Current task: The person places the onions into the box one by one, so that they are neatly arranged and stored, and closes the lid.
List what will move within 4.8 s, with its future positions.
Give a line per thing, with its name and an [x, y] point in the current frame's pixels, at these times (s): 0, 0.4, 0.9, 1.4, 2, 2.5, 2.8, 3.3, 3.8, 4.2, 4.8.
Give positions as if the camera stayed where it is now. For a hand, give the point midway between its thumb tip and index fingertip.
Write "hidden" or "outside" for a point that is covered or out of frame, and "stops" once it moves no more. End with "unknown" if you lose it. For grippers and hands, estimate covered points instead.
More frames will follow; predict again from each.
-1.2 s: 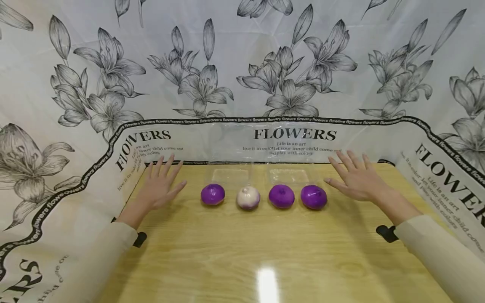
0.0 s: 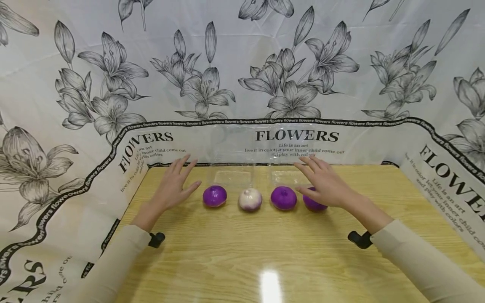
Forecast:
right hand: [302, 175] [294, 174] [285, 175] [274, 178] [260, 189] [253, 194] stops

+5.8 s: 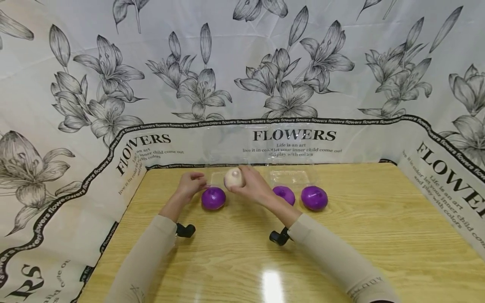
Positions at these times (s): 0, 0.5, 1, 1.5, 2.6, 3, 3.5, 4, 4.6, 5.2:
white and purple peeled onion: [234, 179] [230, 176] [230, 174] [227, 171] [223, 171] [221, 170] [221, 173] stops
right hand: [240, 179] [237, 174] [236, 173] [234, 170] [229, 170] [227, 171] [228, 173] [225, 174] stops

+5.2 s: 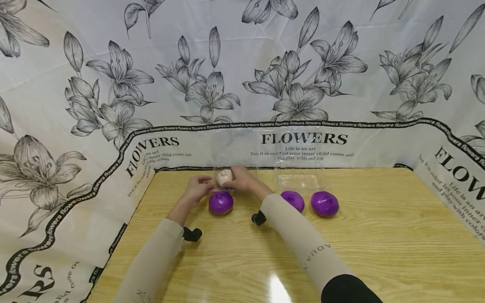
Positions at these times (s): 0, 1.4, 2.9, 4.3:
right hand: [233, 180] [240, 186] [222, 201] [225, 206]

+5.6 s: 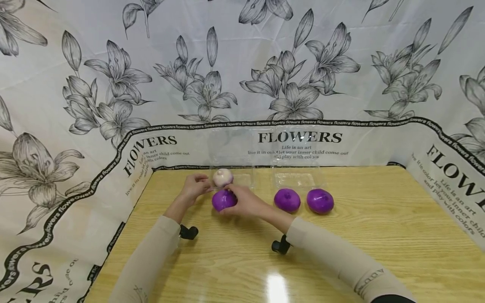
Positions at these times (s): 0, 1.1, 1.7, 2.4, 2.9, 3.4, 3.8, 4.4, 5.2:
purple onion: [224, 200] [235, 181] [235, 176] [237, 175] [238, 175] [239, 176] [239, 176] [240, 177] [241, 179]
right hand: [229, 201] [241, 180] [240, 176] [244, 173] [246, 174] [246, 177] [246, 177] [245, 177] [248, 170]

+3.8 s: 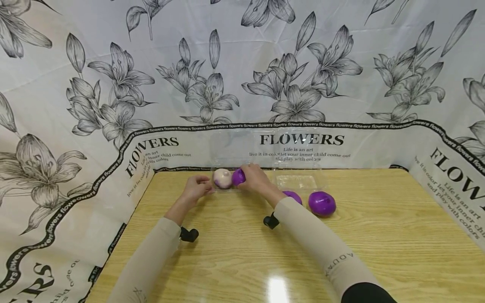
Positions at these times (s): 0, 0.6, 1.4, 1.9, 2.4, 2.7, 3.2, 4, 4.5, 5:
right hand: [247, 179] [246, 179] [249, 172] [261, 153] [259, 147] [261, 145] [264, 145] [262, 156] [262, 167] [262, 172]

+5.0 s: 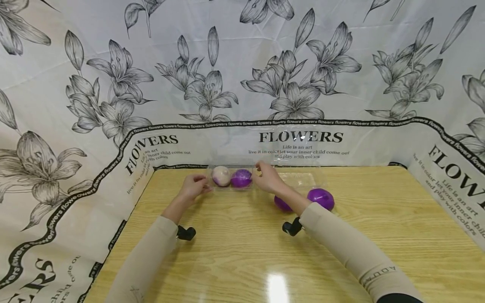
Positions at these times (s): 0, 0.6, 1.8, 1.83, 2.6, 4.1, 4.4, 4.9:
left hand: [215, 178] [214, 179] [217, 182] [217, 182] [218, 183] [212, 182] [220, 182] [244, 180]
right hand: [261, 170] [262, 175] [262, 181] [262, 181] [261, 182] [269, 181] [277, 181] [299, 184]

